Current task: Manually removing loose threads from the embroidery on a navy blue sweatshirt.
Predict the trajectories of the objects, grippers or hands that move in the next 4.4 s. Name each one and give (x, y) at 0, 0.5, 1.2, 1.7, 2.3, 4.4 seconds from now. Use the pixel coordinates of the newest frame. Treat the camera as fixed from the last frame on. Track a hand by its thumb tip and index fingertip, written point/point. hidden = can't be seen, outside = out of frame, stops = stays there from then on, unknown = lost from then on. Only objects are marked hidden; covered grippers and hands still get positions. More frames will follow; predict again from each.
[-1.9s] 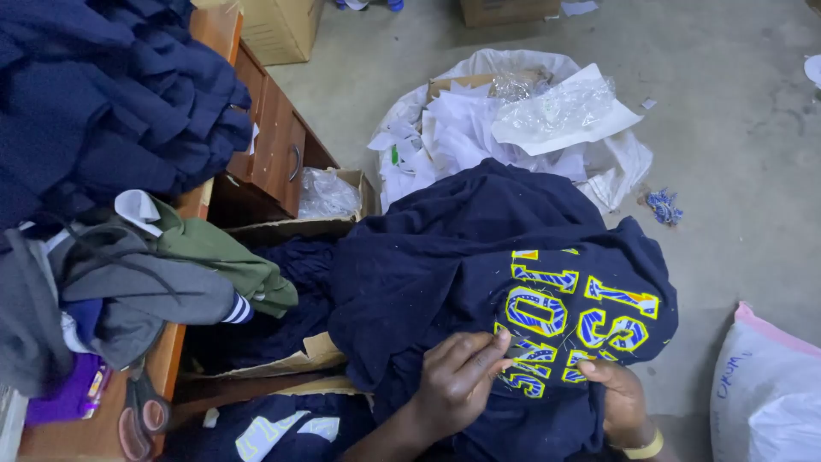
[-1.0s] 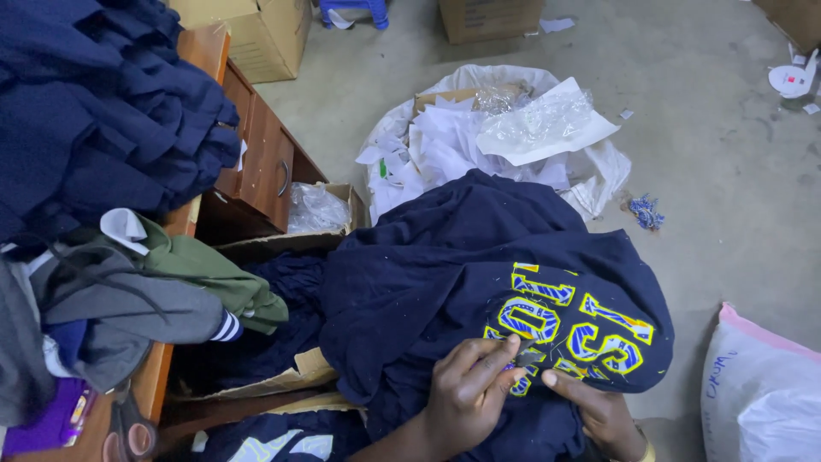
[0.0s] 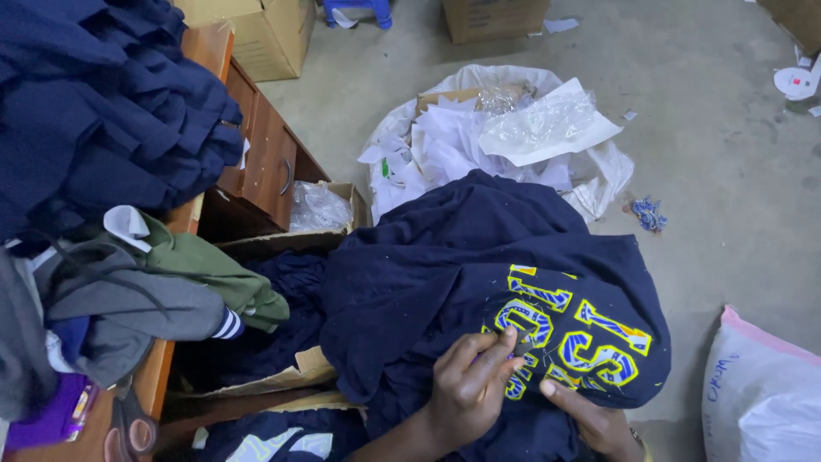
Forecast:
small thread snips: (518, 346) (531, 357) (530, 355) (544, 365) (539, 367) (518, 346)
left hand: (516, 355)/(512, 329) (522, 365)/(521, 344) (520, 363)/(523, 346) (539, 374)/(538, 353) (529, 374)/(530, 357) (523, 370)/(513, 350)
right hand: (544, 386)/(546, 344) (581, 373)/(581, 328) (572, 368)/(578, 324) (580, 361)/(584, 319) (573, 372)/(582, 329) unknown

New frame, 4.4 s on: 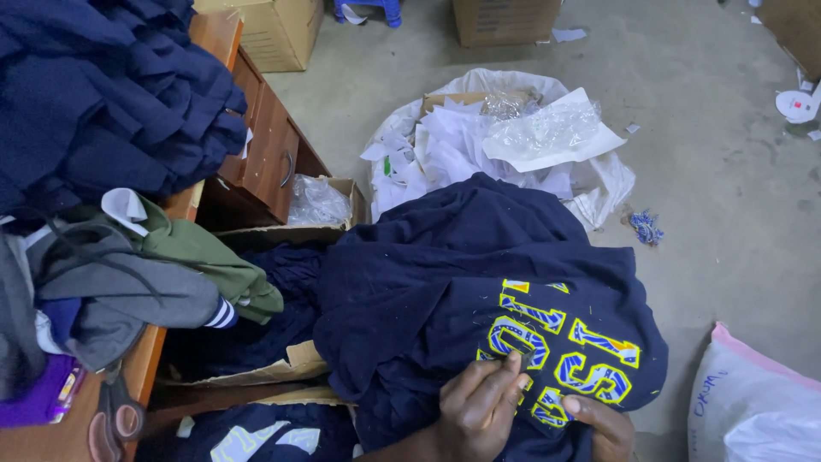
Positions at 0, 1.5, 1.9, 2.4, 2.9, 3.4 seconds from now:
small thread snips: (520, 352) (508, 350) (503, 353) (516, 348) (533, 374) (484, 347)
left hand: (523, 376)/(515, 355) (493, 350)/(504, 335) (490, 349)/(503, 343) (498, 344)/(513, 335) (525, 382)/(532, 361) (485, 351)/(482, 332)

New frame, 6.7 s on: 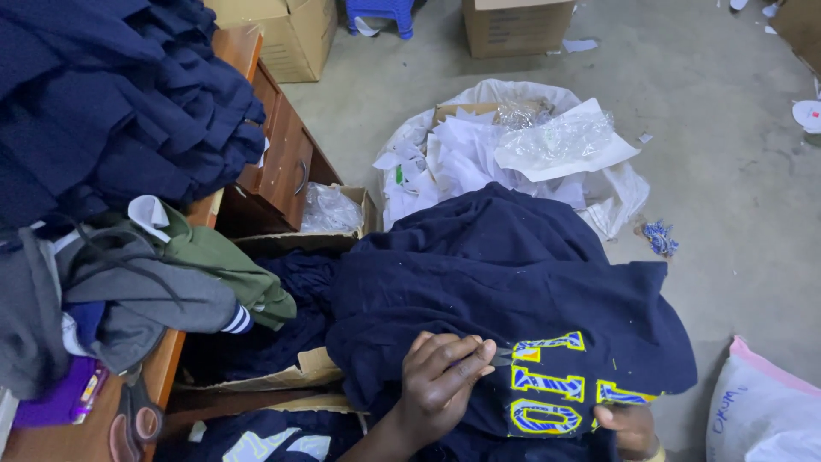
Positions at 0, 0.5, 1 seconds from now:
small thread snips: (500, 357) (505, 363) (507, 372)
left hand: (492, 357)/(491, 345) (496, 368)/(497, 351) (497, 375)/(508, 363)

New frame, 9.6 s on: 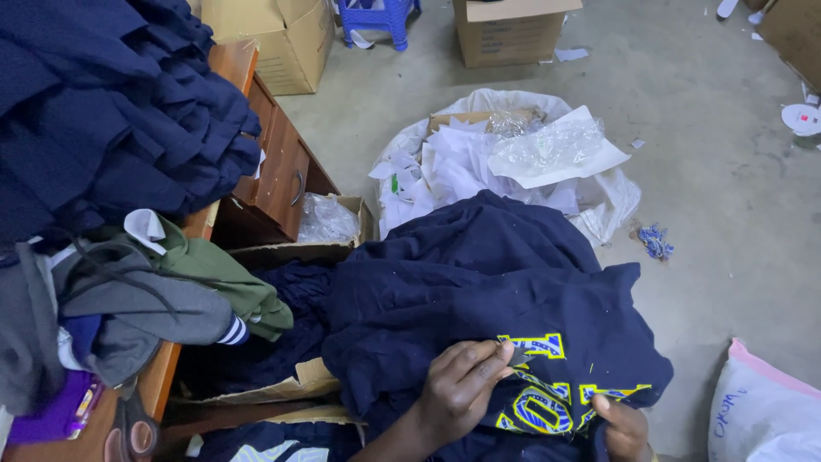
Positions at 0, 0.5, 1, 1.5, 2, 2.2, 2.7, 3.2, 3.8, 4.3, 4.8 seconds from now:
small thread snips: (517, 358) (523, 364) (524, 365) (522, 364) (510, 350) (514, 367) (510, 365) (509, 359) (533, 408) (512, 378) (493, 350)
left hand: (508, 362)/(510, 346) (516, 375)/(515, 354) (516, 377)/(515, 353) (512, 373)/(513, 355) (501, 355)/(504, 337) (509, 374)/(510, 352) (507, 372)/(505, 357) (509, 372)/(501, 349) (525, 414)/(544, 410) (438, 331)/(425, 292) (490, 362)/(488, 331)

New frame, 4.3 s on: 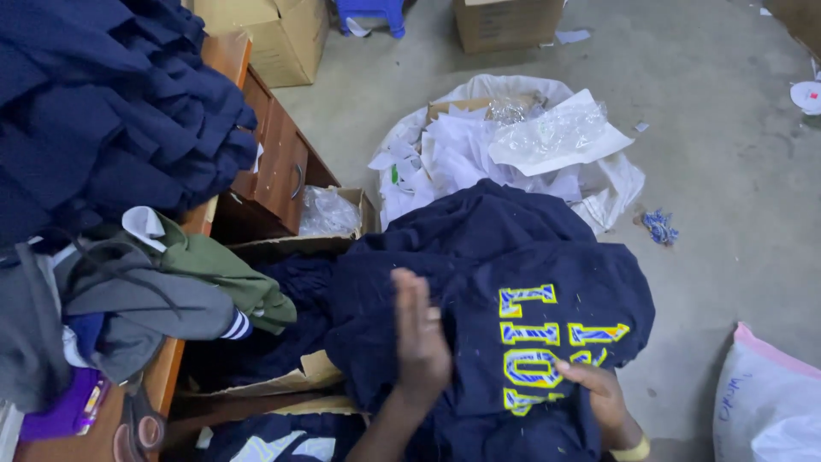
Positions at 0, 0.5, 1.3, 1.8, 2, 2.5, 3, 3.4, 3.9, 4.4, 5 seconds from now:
small thread snips: (513, 370) (494, 343) (515, 335) (524, 379) (533, 388) (512, 376) (498, 341) (493, 350) (480, 346) stops
left hand: (438, 325)/(423, 286) (491, 355)/(488, 324) (511, 347)/(512, 327) (525, 390)/(519, 369) (536, 404)/(526, 378) (520, 385)/(507, 366) (502, 355)/(497, 334) (488, 357)/(485, 337) (476, 348)/(479, 335) (477, 348)/(482, 343) (473, 347)/(479, 337)
right hand: (562, 378)/(555, 363) (559, 355)/(551, 336) (557, 350)/(556, 318) (551, 344)/(562, 317) (552, 341)/(565, 322) (545, 354)/(556, 328) (521, 381)/(507, 358) (560, 343)/(557, 327) (561, 339)/(550, 326) (564, 342)/(552, 325) (567, 341)/(558, 325)

